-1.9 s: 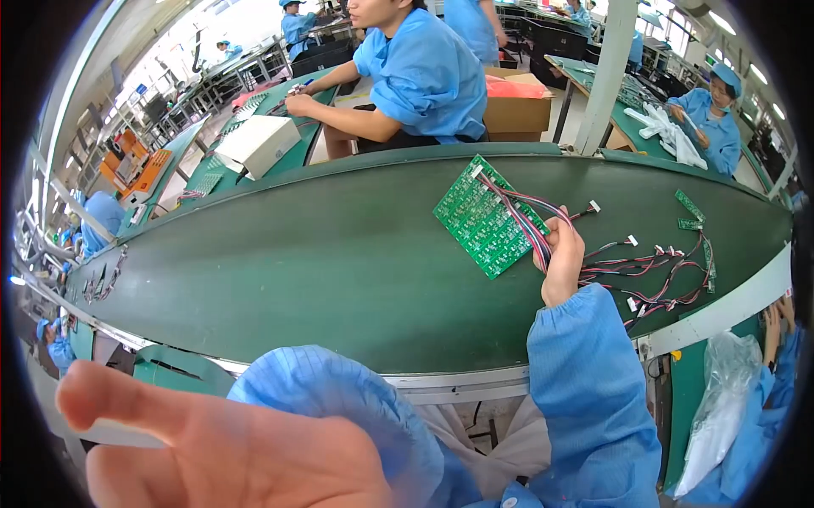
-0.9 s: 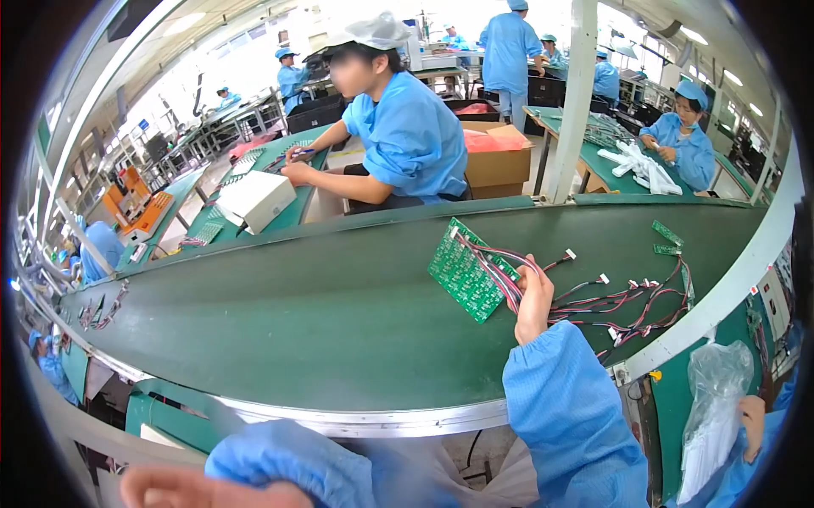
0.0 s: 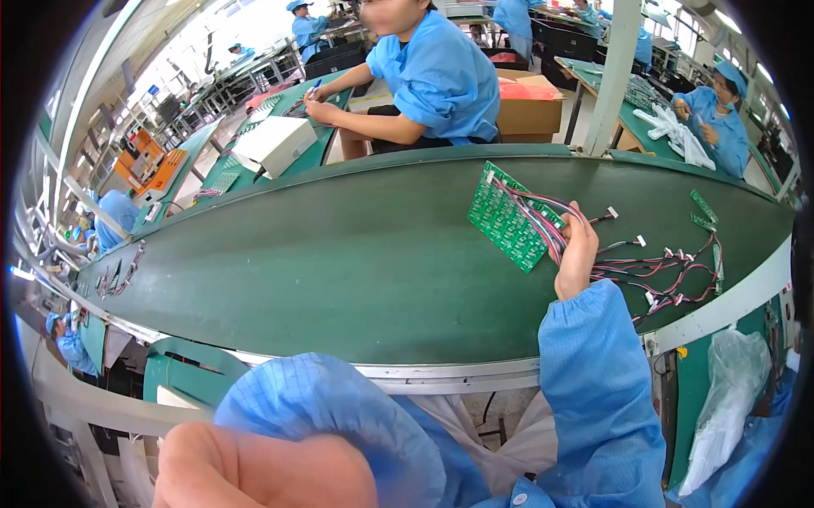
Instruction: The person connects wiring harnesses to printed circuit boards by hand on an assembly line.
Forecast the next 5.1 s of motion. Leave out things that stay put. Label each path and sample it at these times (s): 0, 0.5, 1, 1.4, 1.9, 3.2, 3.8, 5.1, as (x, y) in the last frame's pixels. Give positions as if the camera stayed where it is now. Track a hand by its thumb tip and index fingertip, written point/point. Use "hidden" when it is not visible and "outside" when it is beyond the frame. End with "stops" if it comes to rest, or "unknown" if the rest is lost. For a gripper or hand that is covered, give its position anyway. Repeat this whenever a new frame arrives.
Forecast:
green circuit board panel with wire harnesses: (513, 217) (509, 223) (509, 230) (488, 186) (375, 241) (526, 246) (564, 269) (502, 243)
right hand: (571, 211)/(564, 200) (566, 214)/(560, 201) (564, 221)/(550, 222) (553, 202)/(540, 205) (497, 280)/(485, 275) (534, 247)/(520, 225) (555, 254)/(547, 243) (600, 211)/(614, 185)

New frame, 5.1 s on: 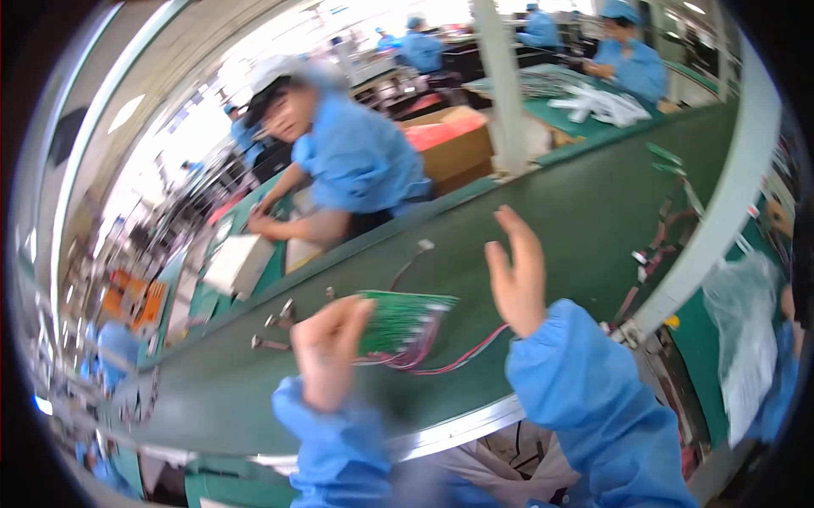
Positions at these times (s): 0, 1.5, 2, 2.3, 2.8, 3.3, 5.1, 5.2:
green circuit board panel with wire harnesses: (401, 321) (417, 354) (424, 351) (426, 352) (421, 356) (416, 347) (390, 349) (383, 335)
left hand: (366, 305)/(362, 308) (410, 338)/(408, 329) (407, 353)/(411, 335) (411, 356)/(410, 343) (411, 358)/(408, 341) (405, 354)/(410, 345) (389, 334)/(394, 337) (365, 321)/(368, 323)
right hand: (498, 246)/(503, 214) (419, 326)/(404, 317) (407, 276)/(418, 273) (364, 333)/(364, 343) (409, 344)/(399, 338) (405, 354)/(385, 329) (401, 332)/(405, 322) (409, 288)/(415, 273)

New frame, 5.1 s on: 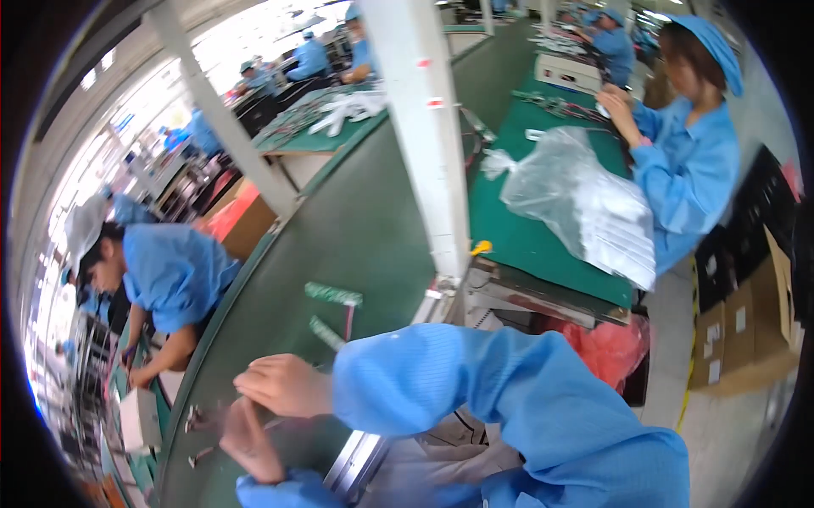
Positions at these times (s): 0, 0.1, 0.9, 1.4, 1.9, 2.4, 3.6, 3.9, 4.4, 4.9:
green circuit board panel with wire harnesses: (258, 409) (250, 401) (259, 422) (288, 397) (274, 393) (267, 399) (298, 348) (306, 324) stops
left hand: (249, 397)/(258, 398) (228, 397)/(234, 399) (258, 415)/(257, 407) (273, 404)/(268, 399) (267, 397)/(261, 392) (262, 402)/(265, 399) (284, 361)/(275, 367) (295, 342)/(284, 351) (293, 341)/(286, 348) (290, 333)/(286, 345)
right hand: (255, 390)/(252, 380) (238, 350)/(236, 335) (258, 413)/(238, 401) (268, 394)/(254, 395) (264, 388)/(255, 385) (265, 394)/(249, 381) (291, 345)/(291, 337) (296, 325)/(300, 318) (307, 327)/(310, 319) (296, 319)/(302, 315)

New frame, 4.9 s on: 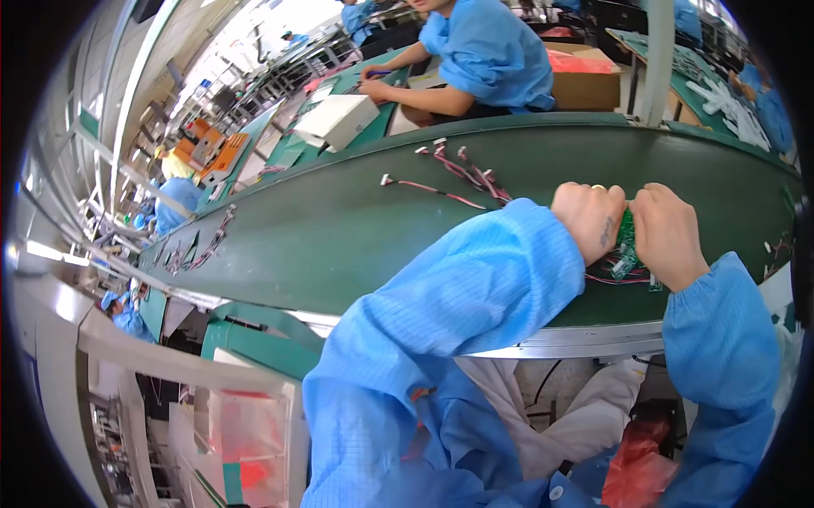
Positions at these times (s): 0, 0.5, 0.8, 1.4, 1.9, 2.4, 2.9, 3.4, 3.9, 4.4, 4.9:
green circuit board panel with wire harnesses: (627, 222) (634, 204) (626, 175) stops
left hand: (621, 211)/(608, 213) (594, 188)/(585, 181) (522, 189)/(511, 166) (513, 231)/(524, 198) (513, 241)/(525, 211) (515, 244)/(530, 218) (527, 258)/(537, 214) (519, 248)/(528, 203) (524, 250)/(531, 221) (523, 255)/(538, 238) (523, 260)/(538, 239)
right hand: (639, 209)/(646, 214) (638, 190)/(645, 185) (601, 274)/(601, 239) (616, 241)/(618, 230) (562, 219)/(569, 213) (597, 332)/(606, 319) (603, 349)/(609, 320) (600, 355)/(604, 326) stops

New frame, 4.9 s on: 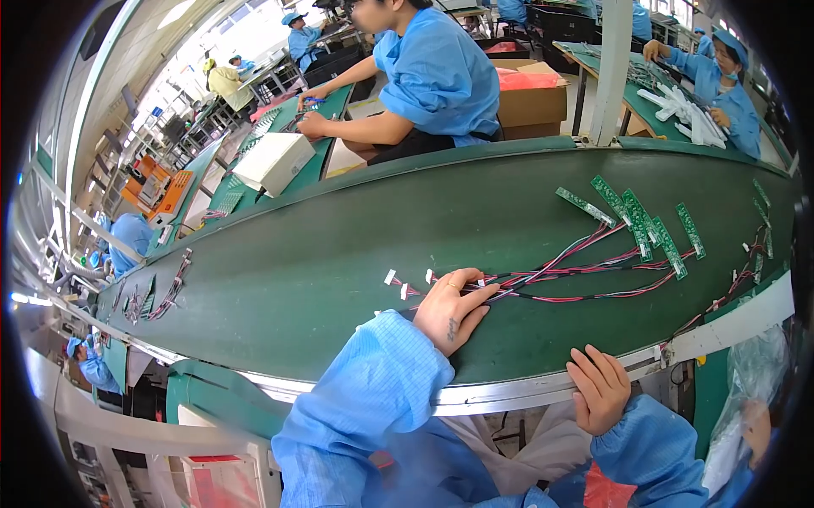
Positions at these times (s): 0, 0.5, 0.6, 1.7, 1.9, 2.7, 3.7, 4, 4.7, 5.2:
left hand: (480, 309)/(495, 286) (467, 291)/(463, 243) (416, 288)/(397, 207) (174, 438)/(115, 361) (176, 438)/(119, 363) (186, 433)/(135, 372) (190, 438)/(143, 393) (192, 441)/(145, 403) (179, 465)/(139, 445) unknown
right hand: (577, 393)/(574, 366) (573, 392)/(568, 365) (574, 391)/(569, 366) (563, 392)/(560, 365) (560, 392)/(556, 366) (553, 393)/(551, 366) (549, 394)/(546, 368) (546, 390)/(543, 363) (546, 390)/(544, 365) (540, 395)/(539, 368)

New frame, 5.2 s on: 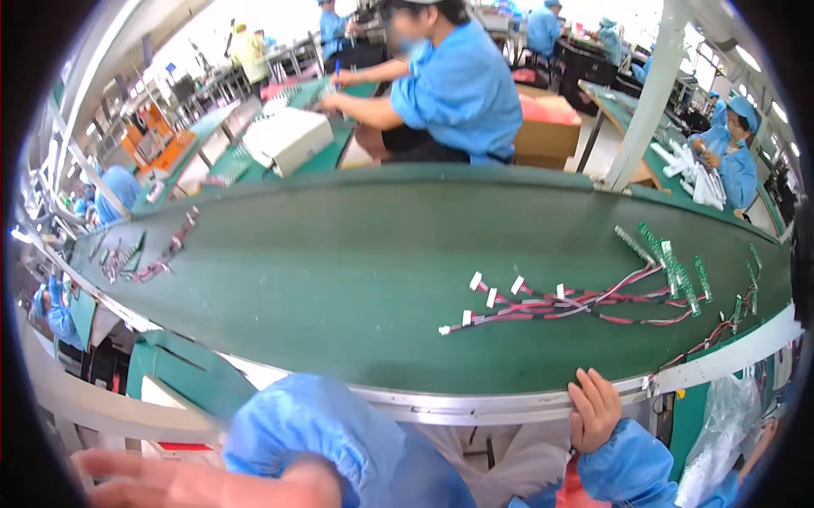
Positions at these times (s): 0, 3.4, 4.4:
right hand: (578, 411)/(576, 386) (536, 411)/(534, 385) (519, 413)/(519, 385)

